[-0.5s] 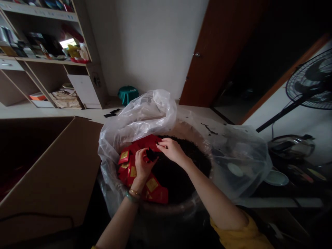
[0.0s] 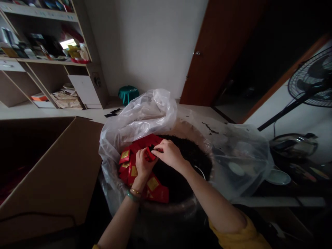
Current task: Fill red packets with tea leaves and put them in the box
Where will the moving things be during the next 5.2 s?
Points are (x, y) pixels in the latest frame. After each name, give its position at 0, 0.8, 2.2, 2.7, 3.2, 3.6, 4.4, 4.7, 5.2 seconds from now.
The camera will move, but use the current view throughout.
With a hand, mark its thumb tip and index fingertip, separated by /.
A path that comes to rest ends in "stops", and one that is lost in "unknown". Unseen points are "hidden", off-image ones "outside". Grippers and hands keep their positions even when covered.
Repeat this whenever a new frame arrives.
red tea packet with gold label: (150, 156) (156, 149) (160, 160) (160, 163) (159, 162) (160, 162) (161, 166) stops
black handheld heat sealer with white cord: hidden hidden hidden hidden (174, 153) (179, 145) (165, 153) stops
left hand: (154, 155)/(147, 148) (160, 160)/(150, 148) (159, 153)/(159, 151) (165, 159)/(163, 154) (164, 160)/(163, 157) (165, 161)/(164, 159) (168, 164)/(166, 163) stops
right hand: (152, 151)/(153, 149) (159, 146)/(160, 148) (162, 148)/(162, 148) (163, 149)/(162, 149) (173, 159)/(174, 152) (176, 150)/(174, 143) (163, 158)/(159, 152) stops

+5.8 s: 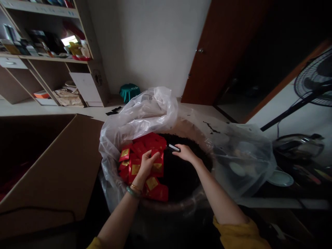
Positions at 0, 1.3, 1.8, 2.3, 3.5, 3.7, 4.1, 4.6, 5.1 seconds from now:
red tea packet with gold label: (157, 164) (130, 153) hidden hidden hidden hidden hidden hidden hidden
red tea packet with gold label: hidden (156, 143) (157, 147) (152, 154) (152, 154) (152, 156) (155, 159) (162, 147) (163, 154)
left hand: (160, 153)/(159, 154) (134, 146)/(128, 140) (156, 151)/(154, 144) (146, 146)/(148, 150) (146, 150)/(146, 145) (147, 151)/(148, 144) (154, 153)/(156, 152) (155, 151)/(146, 140) (160, 159)/(161, 149)
right hand: (174, 153)/(173, 147) (163, 146)/(164, 141) (163, 145)/(162, 146) (154, 160)/(154, 159) (151, 147)/(149, 146) (148, 147)/(150, 147) (154, 147)/(159, 149) (169, 142)/(171, 149) (163, 153)/(165, 155)

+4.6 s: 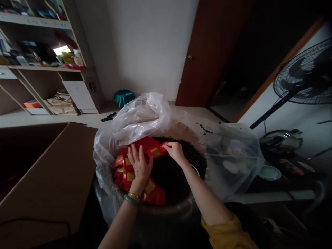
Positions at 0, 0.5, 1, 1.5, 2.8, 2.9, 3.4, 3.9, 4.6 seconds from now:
red tea packet with gold label: (157, 151) (158, 157) (159, 162) (159, 163) (154, 158) stops
left hand: (150, 155)/(140, 145) (155, 162)/(156, 152) (158, 165)/(159, 156) (159, 167)/(159, 156) (157, 159)/(153, 153) (156, 159)/(154, 153) (156, 159)/(153, 153) (156, 159)/(152, 154) (160, 158)/(154, 153)
right hand: (163, 145)/(166, 151) (157, 157)/(160, 158) (158, 163)/(155, 160) (161, 157)/(156, 160) unknown

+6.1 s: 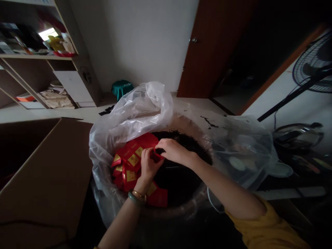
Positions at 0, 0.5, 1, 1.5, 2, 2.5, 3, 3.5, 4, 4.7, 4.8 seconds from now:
left hand: (160, 157)/(155, 150) (161, 158)/(156, 149) (161, 160)/(158, 150) (161, 159)/(155, 151) (161, 158)/(153, 149) (165, 159)/(161, 154) (167, 161)/(163, 157) (168, 166)/(164, 159) (165, 161)/(161, 157) stops
right hand: (163, 154)/(158, 154) (162, 152)/(153, 141) (161, 155)/(154, 151) (157, 152)/(153, 148) (162, 152)/(157, 146) (166, 149)/(161, 150) (159, 153)/(159, 157) (164, 161)/(158, 156) (168, 148)/(162, 149) (159, 161)/(161, 164) (158, 160)/(160, 163)

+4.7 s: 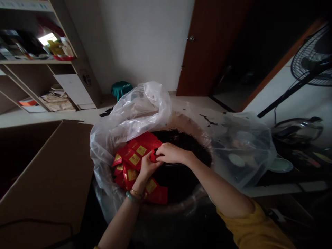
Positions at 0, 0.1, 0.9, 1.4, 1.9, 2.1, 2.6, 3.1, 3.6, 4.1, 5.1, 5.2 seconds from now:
red tea packet with gold label: (155, 157) (155, 157) (155, 157) (158, 165) (158, 160) (155, 161) (160, 159) (160, 161) (158, 162) (157, 165) (155, 165) (155, 166)
black handheld heat sealer with white cord: (174, 167) (174, 167) (174, 167) (174, 167) (174, 167) (174, 167) (174, 167) (174, 167) (174, 167) (174, 167) (173, 153) (174, 154)
left hand: (163, 160)/(159, 156) (163, 160)/(159, 156) (163, 157)/(159, 156) (157, 152)/(158, 157) (153, 151)/(155, 153) (150, 149)/(153, 153) (154, 151)/(155, 151) (155, 152)/(155, 151) (154, 151)/(155, 151) (158, 154)/(157, 150) (159, 153)/(157, 155) (159, 153)/(157, 156)
right hand: (158, 159)/(160, 162) (157, 158)/(159, 161) (152, 151)/(157, 155) (153, 147)/(156, 141) (154, 148)/(157, 149) (153, 149)/(158, 145) (156, 149)/(157, 148) (156, 150)/(159, 150) (157, 149)/(159, 148) (157, 151)/(157, 152) (180, 158)/(176, 150) (180, 156)/(178, 151)

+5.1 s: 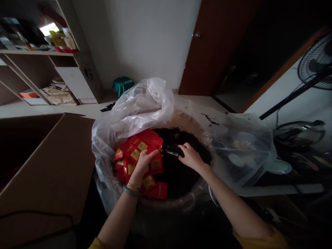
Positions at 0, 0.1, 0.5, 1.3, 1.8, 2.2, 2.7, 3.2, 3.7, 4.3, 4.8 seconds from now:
black handheld heat sealer with white cord: (174, 151) (174, 152) (176, 160) (166, 152) (162, 150) (164, 147) (162, 151) (163, 150) (178, 144) (176, 149) (176, 149)
left hand: (160, 150)/(158, 152) (160, 150)/(158, 153) (160, 151)/(159, 152) (163, 157)/(164, 156) (164, 158)/(164, 155) (164, 158)/(164, 155) (165, 159)/(164, 154) (165, 159)/(165, 156) (160, 151)/(158, 152) (158, 149)/(157, 153) (154, 148)/(156, 150)
right hand: (180, 156)/(177, 148) (181, 154)/(179, 149) (183, 165)/(182, 156) (172, 157)/(168, 147) (167, 154)/(164, 149) (168, 153)/(166, 146) (167, 154)/(164, 150) (167, 153)/(164, 149) (180, 150)/(180, 146) (160, 147)/(160, 152) (158, 148)/(158, 152)

